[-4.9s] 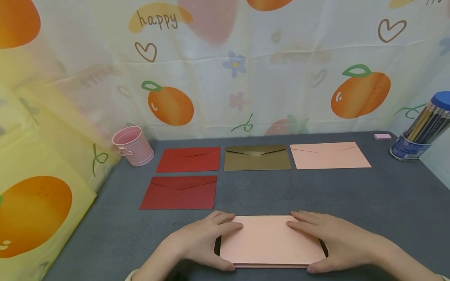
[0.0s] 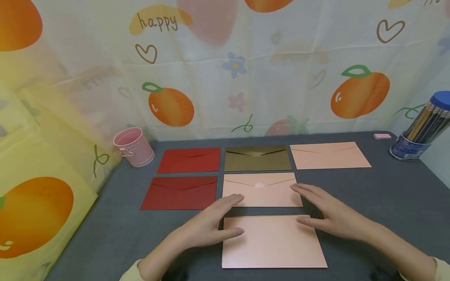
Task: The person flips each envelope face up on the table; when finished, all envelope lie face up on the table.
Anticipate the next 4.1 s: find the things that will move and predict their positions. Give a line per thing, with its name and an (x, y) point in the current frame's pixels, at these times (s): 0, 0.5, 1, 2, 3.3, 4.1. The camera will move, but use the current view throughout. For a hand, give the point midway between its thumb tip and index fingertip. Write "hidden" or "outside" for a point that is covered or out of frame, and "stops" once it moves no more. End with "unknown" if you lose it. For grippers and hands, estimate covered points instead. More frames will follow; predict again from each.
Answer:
plain pink envelope: (272, 241) (272, 241) (272, 241) (273, 227) (275, 218) (297, 191)
left hand: (239, 213) (243, 237) (241, 246) (238, 231) (227, 221) (251, 188)
right hand: (289, 202) (289, 230) (293, 244) (296, 230) (303, 221) (329, 188)

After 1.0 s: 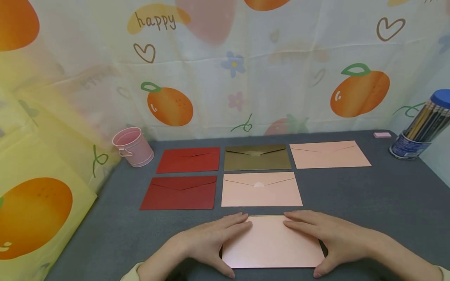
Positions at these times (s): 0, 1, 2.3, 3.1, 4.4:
plain pink envelope: (271, 241) (272, 227) (274, 218) (297, 191) (347, 185)
left hand: (240, 246) (238, 231) (227, 221) (250, 188) (299, 184)
right hand: (293, 243) (295, 230) (303, 220) (329, 187) (383, 183)

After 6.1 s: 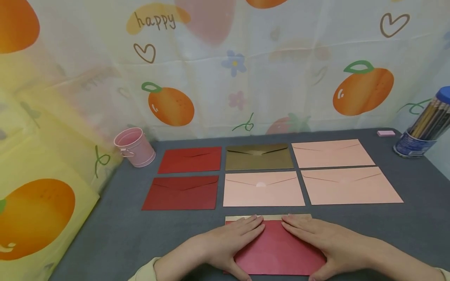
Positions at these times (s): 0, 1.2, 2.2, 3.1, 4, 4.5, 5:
glossy red envelope: (274, 247) (269, 219) (239, 219) (176, 230) (167, 238) stops
left hand: (255, 249) (232, 216) (198, 198) (142, 207) (135, 219) (146, 203) (229, 224)
right hand: (289, 249) (301, 220) (271, 209) (208, 219) (201, 223) (210, 216) (253, 212)

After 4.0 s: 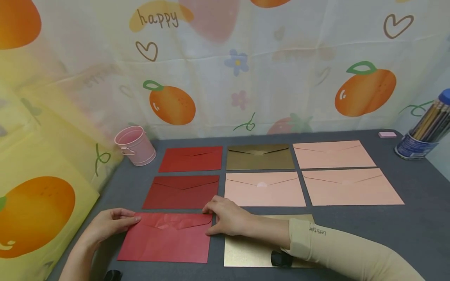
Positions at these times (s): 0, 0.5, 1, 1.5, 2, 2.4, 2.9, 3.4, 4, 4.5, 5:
shiny gold envelope: (269, 246) (269, 246) (269, 246) (269, 246) (269, 246) (269, 246) (275, 242) (277, 235) (273, 222) (272, 233) (271, 236)
left hand: (136, 218) (146, 202) (230, 224) (239, 248) (239, 245) (239, 245) (237, 246) (236, 243) (230, 224) (228, 214) (228, 214)
right hand: (201, 223) (211, 216) (254, 212) (285, 244) (290, 243) (290, 242) (291, 246) (295, 238) (299, 222) (293, 216) (288, 218)

